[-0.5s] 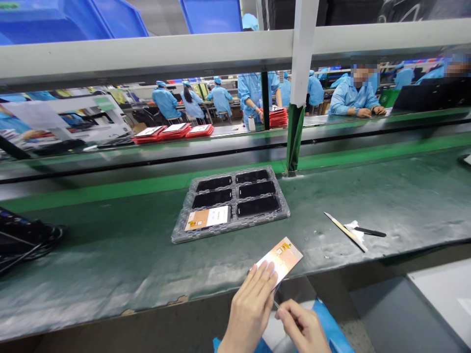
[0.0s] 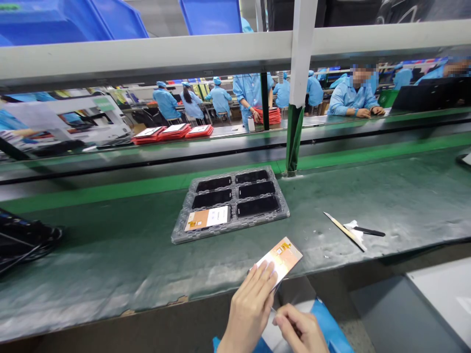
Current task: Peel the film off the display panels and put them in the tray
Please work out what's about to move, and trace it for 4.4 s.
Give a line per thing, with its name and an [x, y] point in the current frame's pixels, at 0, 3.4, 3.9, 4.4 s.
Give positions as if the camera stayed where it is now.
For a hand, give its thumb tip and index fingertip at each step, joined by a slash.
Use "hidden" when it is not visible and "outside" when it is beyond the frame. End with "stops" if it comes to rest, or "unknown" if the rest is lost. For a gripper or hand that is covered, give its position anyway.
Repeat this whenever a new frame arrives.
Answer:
thin strip of film: [274, 311] hidden [292, 272] [294, 268]
left hand: [265, 287]/[279, 273] [268, 287]/[279, 274] [277, 280]/[286, 273] [284, 271]/[286, 272]

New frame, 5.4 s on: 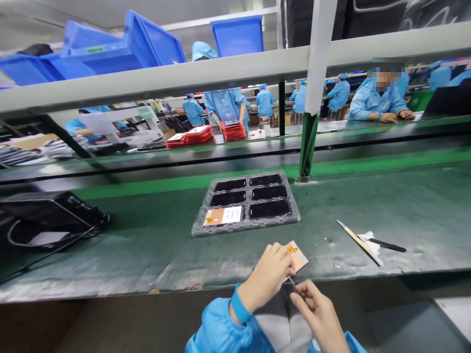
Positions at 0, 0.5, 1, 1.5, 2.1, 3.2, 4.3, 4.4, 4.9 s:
left hand: [292, 268]/[291, 275] [290, 275]/[293, 282] [286, 284]/[289, 270] [281, 285]/[289, 264] [283, 285]/[289, 268] [285, 279]/[290, 282] [288, 276]/[291, 283] [288, 272]/[289, 277] [286, 277]/[292, 286]

